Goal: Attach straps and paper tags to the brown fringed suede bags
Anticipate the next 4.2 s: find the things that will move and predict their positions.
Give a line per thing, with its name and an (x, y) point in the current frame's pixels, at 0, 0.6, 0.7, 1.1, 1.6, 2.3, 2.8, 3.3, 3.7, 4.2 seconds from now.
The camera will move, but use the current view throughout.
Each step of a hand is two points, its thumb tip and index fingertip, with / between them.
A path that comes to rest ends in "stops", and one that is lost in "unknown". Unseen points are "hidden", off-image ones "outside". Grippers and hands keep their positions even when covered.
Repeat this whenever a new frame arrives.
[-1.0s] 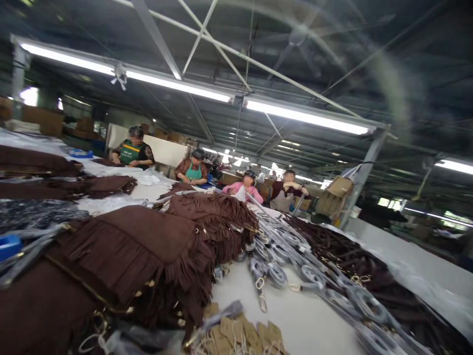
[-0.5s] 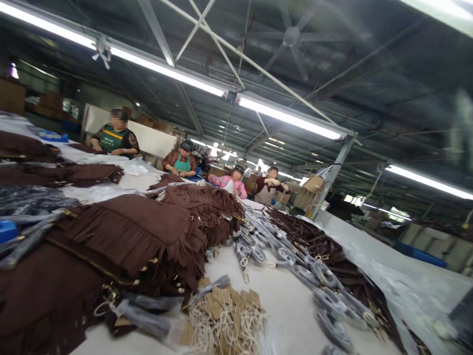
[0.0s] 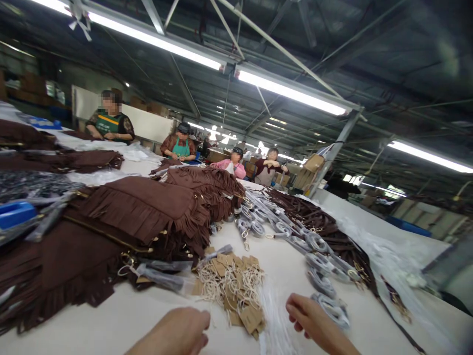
coiled plastic-wrapped strap with gold clasp: (331, 310) (331, 310) (331, 310) (331, 310) (331, 310) (322, 289) (189, 305) (142, 328) (157, 317) (169, 310)
left hand: (202, 338)/(202, 341) (207, 284)/(208, 294) (207, 284)/(208, 293) (207, 284)/(208, 294) (206, 286)/(208, 294) (209, 282)/(210, 289) (192, 271)/(203, 271) (168, 274)/(175, 275) (178, 296)/(182, 300) (182, 281)/(175, 296)
right hand: (286, 308)/(290, 317) (278, 296)/(285, 309) (272, 304)/(281, 314) (283, 304)/(284, 310) (298, 325)/(300, 327) (325, 306)/(323, 303) unknown

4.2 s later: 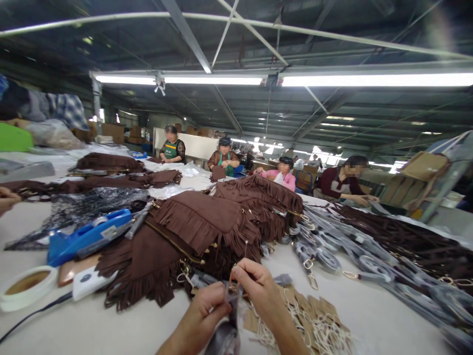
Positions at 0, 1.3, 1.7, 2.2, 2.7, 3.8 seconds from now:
coiled plastic-wrapped strap with gold clasp: (223, 339) (220, 338) (214, 338) (192, 325) (190, 327) (214, 315)
left hand: (235, 306)/(227, 322) (224, 310)/(234, 282) (219, 291)/(221, 313) (199, 275)/(198, 283) (197, 278)/(200, 275) (206, 294)/(218, 273)
right hand: (232, 267)/(234, 286) (239, 262)/(237, 280) (230, 263)/(230, 281) (236, 301)/(243, 328) (236, 315)/(238, 346) (220, 295)/(222, 275)

